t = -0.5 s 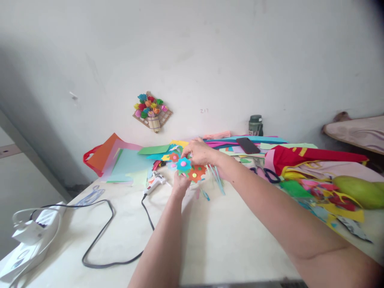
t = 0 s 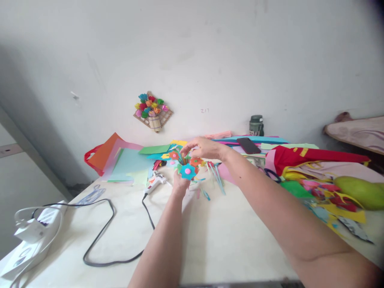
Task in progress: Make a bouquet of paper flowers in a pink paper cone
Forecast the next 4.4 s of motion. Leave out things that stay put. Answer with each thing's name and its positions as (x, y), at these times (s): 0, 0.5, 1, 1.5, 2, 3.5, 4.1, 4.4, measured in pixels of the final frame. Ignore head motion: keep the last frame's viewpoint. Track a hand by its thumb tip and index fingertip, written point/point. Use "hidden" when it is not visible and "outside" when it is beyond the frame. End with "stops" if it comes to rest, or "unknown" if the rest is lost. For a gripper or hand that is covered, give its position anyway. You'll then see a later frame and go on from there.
bouquet of colorful paper flowers: (185, 166) (178, 164) (173, 163) (175, 164) (177, 164) (172, 158) (176, 160) (175, 159)
pale blue paper flower with stem: hidden hidden hidden hidden hidden hidden (203, 153) (216, 138)
left hand: (196, 170)/(192, 172) (191, 168)/(189, 171) (188, 168)/(185, 169) unknown
right hand: (193, 155)/(181, 156) (191, 166)/(178, 155) (181, 164)/(173, 163) (182, 172)/(168, 155) (202, 161)/(201, 161) (214, 165)/(212, 166) (207, 174)/(208, 173) (210, 169)/(208, 170)

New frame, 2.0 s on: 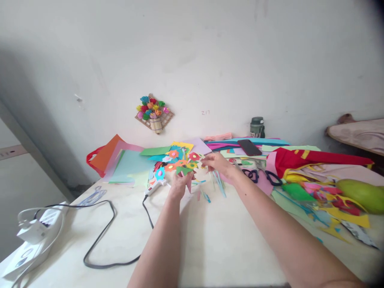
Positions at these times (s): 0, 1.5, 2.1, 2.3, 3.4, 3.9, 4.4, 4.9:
pale blue paper flower with stem: hidden hidden (203, 155) (216, 140) (203, 152) (213, 138) (219, 136) (218, 138)
right hand: (202, 162)/(201, 163) (214, 167)/(212, 168) (208, 176)/(208, 175) (210, 171)/(209, 172) (203, 160)/(203, 162) (208, 151)/(209, 153) (207, 147)/(209, 151) (205, 145)/(206, 150)

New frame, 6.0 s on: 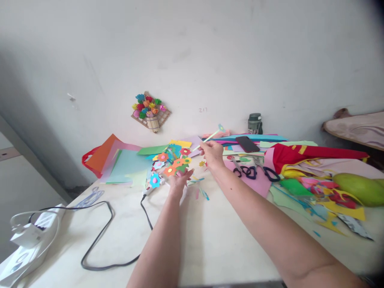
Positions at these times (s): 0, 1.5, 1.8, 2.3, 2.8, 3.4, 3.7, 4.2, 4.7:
pale blue paper flower with stem: (214, 134) (204, 140) (206, 143) (202, 141) (193, 141) (194, 141) (190, 143) (191, 147) (189, 146)
right hand: (200, 143)/(201, 147) (190, 151)/(192, 158) (190, 153)/(191, 158) (190, 152)/(190, 157) (186, 154)/(185, 157) (187, 153)/(187, 157) (188, 156)/(187, 159) (189, 156)/(187, 158) (192, 153)/(192, 154)

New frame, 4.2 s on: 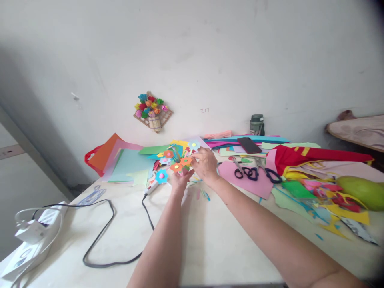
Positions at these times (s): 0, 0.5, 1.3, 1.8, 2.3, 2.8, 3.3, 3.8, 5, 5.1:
pale blue paper flower with stem: (193, 147) (191, 146) (194, 148) (196, 150) (198, 152) (198, 152) (198, 152) (198, 154) stops
right hand: (191, 156)/(189, 158) (194, 153)/(194, 154) (199, 157)/(189, 147) (191, 157)/(186, 145) (193, 158)/(194, 156) (193, 158)/(193, 155) (192, 159)/(191, 145) (195, 164)/(187, 142) (188, 165)/(181, 147) (189, 164)/(181, 148)

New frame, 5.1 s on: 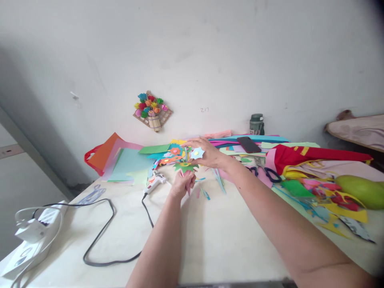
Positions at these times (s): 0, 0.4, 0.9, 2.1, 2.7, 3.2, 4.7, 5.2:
right hand: (189, 163)/(181, 147) (190, 164)/(182, 150) (191, 163)/(190, 164) (191, 164)/(181, 150) (191, 163)/(181, 150) (199, 164)/(190, 139) (198, 152)/(193, 153) (196, 154)/(193, 157)

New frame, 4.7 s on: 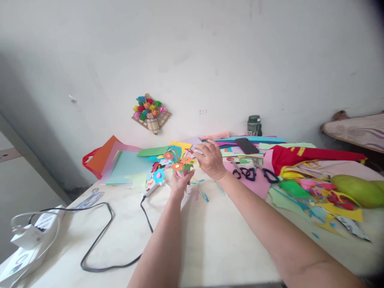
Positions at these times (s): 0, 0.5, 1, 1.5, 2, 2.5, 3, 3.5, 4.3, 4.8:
pale blue paper flower with stem: (197, 153) hidden hidden hidden hidden hidden hidden (198, 157) (199, 162) (202, 159)
right hand: (196, 154)/(191, 156) (195, 156)/(191, 159) (194, 155)/(192, 157) (192, 157)/(191, 157) (195, 154)/(194, 153) (197, 154)/(195, 155) (198, 153)/(195, 156) (202, 152)/(202, 143) (193, 182)/(185, 176) (187, 185)/(185, 186)

